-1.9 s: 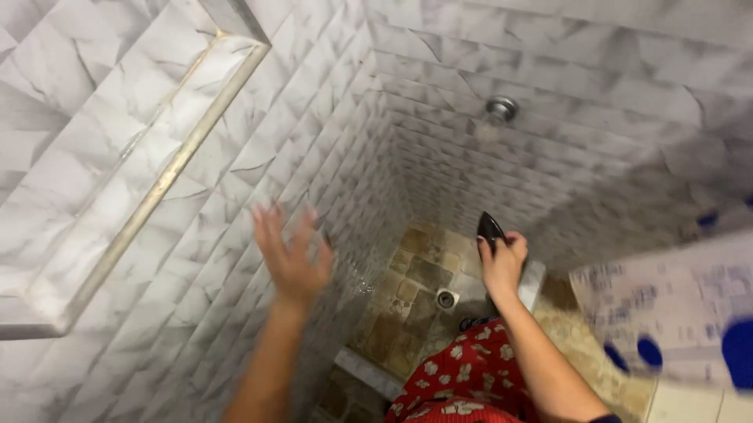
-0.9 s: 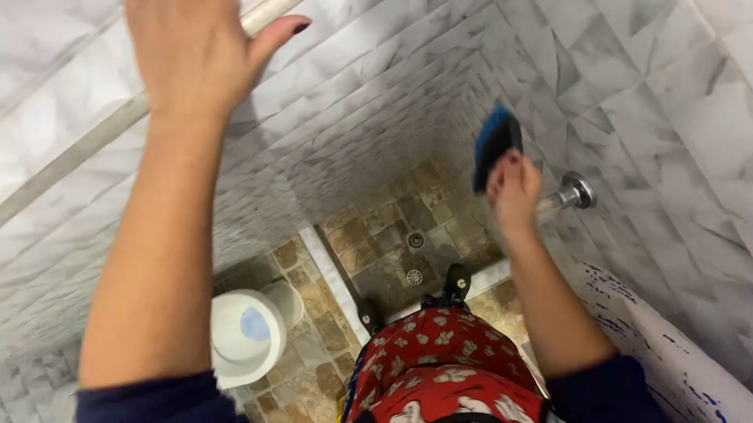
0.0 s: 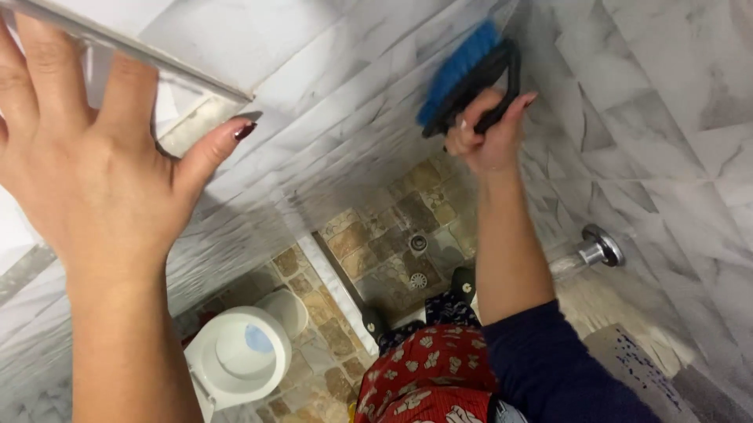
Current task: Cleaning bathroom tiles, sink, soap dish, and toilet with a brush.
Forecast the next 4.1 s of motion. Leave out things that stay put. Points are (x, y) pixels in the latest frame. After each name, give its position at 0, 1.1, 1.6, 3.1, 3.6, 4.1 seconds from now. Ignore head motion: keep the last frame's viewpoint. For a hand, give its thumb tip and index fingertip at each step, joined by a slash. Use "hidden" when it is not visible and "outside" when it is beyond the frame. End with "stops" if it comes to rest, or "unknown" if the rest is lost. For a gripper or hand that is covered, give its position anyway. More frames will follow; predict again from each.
black scrub brush with blue bristles: (471, 80) (469, 76) (451, 105) (450, 104) (477, 115) (452, 93)
left hand: (213, 156)/(133, 74) (226, 156)/(144, 77) (226, 153)/(146, 79) (217, 153)/(133, 63) (218, 156)/(135, 70) (222, 148)/(130, 94)
right hand: (521, 106)/(470, 123) (512, 101)/(493, 117) (498, 108)/(476, 115) (474, 57)/(469, 96) (502, 117)/(475, 151) (509, 80)/(483, 131)

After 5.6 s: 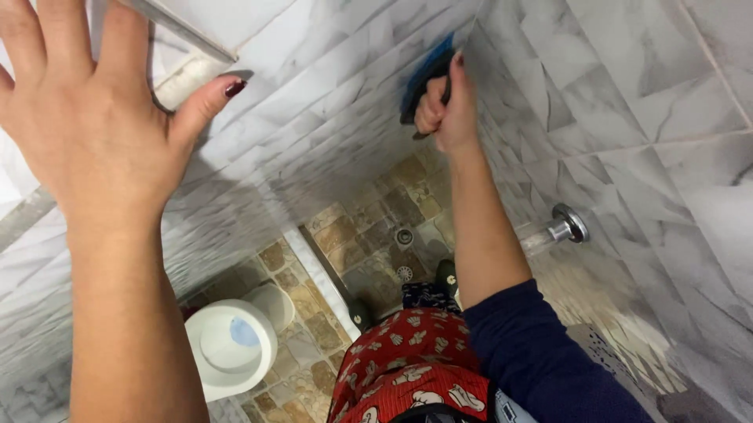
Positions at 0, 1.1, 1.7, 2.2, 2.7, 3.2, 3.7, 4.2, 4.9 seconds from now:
black scrub brush with blue bristles: (431, 82) (433, 85) (438, 86) (431, 100) (424, 248) (505, 165) (571, 128) (580, 168) (586, 156)
left hand: (212, 112)/(126, 28) (204, 109)/(127, 30) (210, 112)/(121, 34) (202, 101)/(115, 36) (210, 96)/outside unknown
right hand: (469, 52)/(455, 107) (458, 57)/(446, 108) (438, 50)/(449, 93) (435, 56)/(442, 94) (422, 222)/(424, 232) (487, 179)/(473, 195) (551, 133)/(545, 158) (587, 163)/(569, 161) (563, 139)/(544, 138)

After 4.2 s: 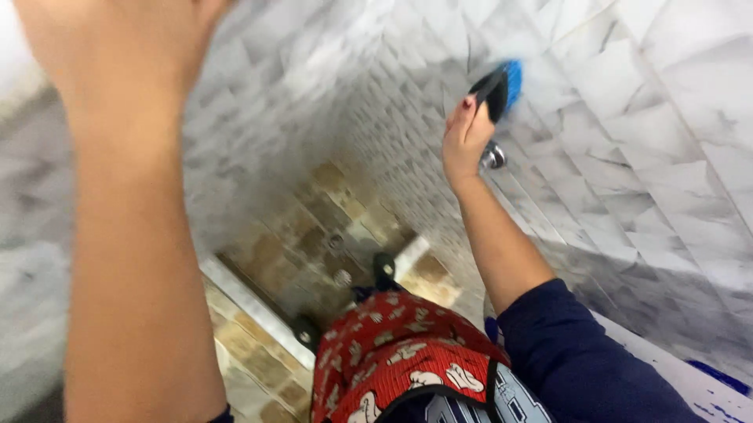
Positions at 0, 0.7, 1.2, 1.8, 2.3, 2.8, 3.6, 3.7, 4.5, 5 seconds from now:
black scrub brush with blue bristles: (495, 94) (498, 84) (531, 17) (507, 201) (495, 182) (489, 148) (482, 159) (470, 160) (349, 225) (349, 195)
right hand: (501, 88)/(487, 92) (481, 72)/(467, 77) (480, 58)/(477, 53) (506, 175)/(498, 196) (492, 159)/(496, 172) (483, 158)/(487, 170) (478, 172)/(470, 189) (464, 169)/(462, 183) (347, 238)/(360, 231) (337, 205)/(374, 172)

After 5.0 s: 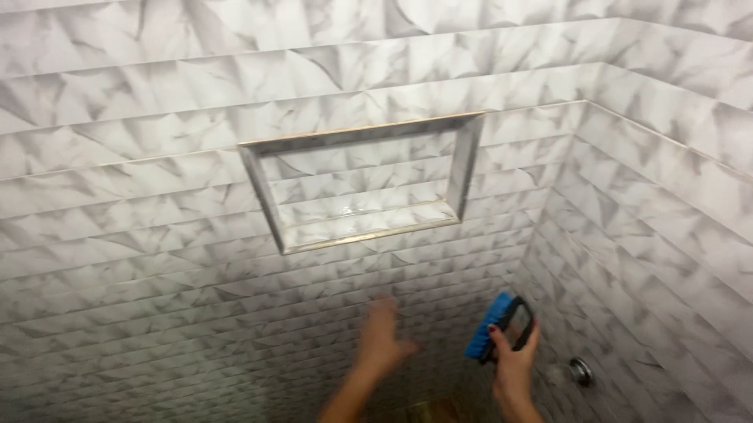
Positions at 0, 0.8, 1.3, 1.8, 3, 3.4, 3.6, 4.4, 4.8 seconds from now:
black scrub brush with blue bristles: (499, 328) (377, 149) (360, 152) (434, 111) (400, 126) (413, 124) (446, 112) (291, 144) (364, 130)
left hand: (422, 345)/(402, 301) (276, 225)/(249, 204) (273, 224)/(248, 204) (270, 223)/(248, 204) (275, 225)/(251, 205) (272, 224)/(250, 204) (277, 223)/(253, 203) (281, 224)/(258, 205) (278, 224)/(259, 203)
right hand: (489, 327)/(525, 315) (380, 159)/(410, 136) (390, 165)/(410, 126) (438, 130)/(423, 104) (410, 129)/(405, 122) (406, 127)/(415, 118) (438, 122)/(427, 112) (302, 148)/(289, 136) (369, 154)/(339, 118)

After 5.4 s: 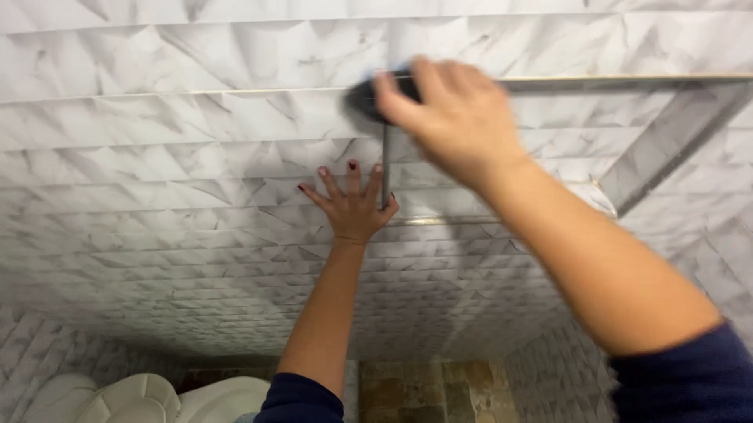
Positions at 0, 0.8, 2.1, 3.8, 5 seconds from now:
black scrub brush with blue bristles: (406, 95) (441, 85) outside (729, 141) (527, 211)
left hand: (387, 188)/(377, 163) (389, 190)/(375, 163) (377, 190)/(370, 169) (373, 202)/(357, 173) (377, 195)/(377, 171)
right hand: (434, 100)/(439, 82) (447, 111)/(429, 68) (709, 99)/(730, 77) (688, 118)/(740, 138) (505, 224)/(531, 205)

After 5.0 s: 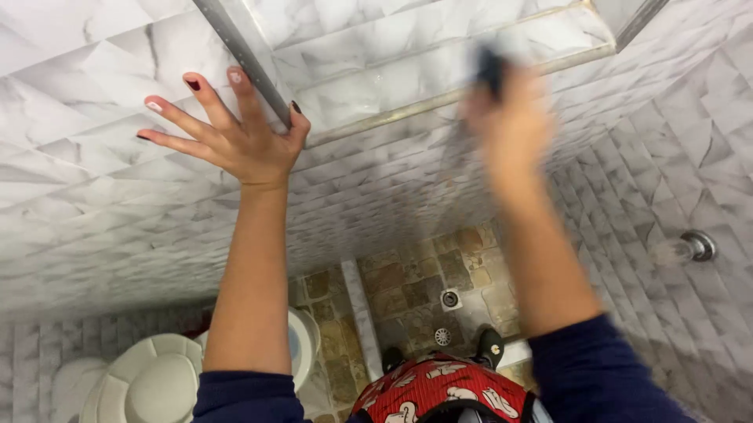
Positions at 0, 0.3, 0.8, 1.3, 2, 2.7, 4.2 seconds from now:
black scrub brush with blue bristles: (492, 73) (446, 90) (403, 109) (482, 228) (429, 319) outside outside
left hand: (272, 106)/(235, 73) (280, 99)/(237, 73) (282, 94)/(234, 84) (292, 219)/(260, 192) outside outside outside
right hand: (464, 99)/(496, 63) (450, 93)/(487, 63) (410, 107)/(415, 107) (475, 224)/(488, 201) (421, 303)/(431, 307) outside/(355, 422) outside

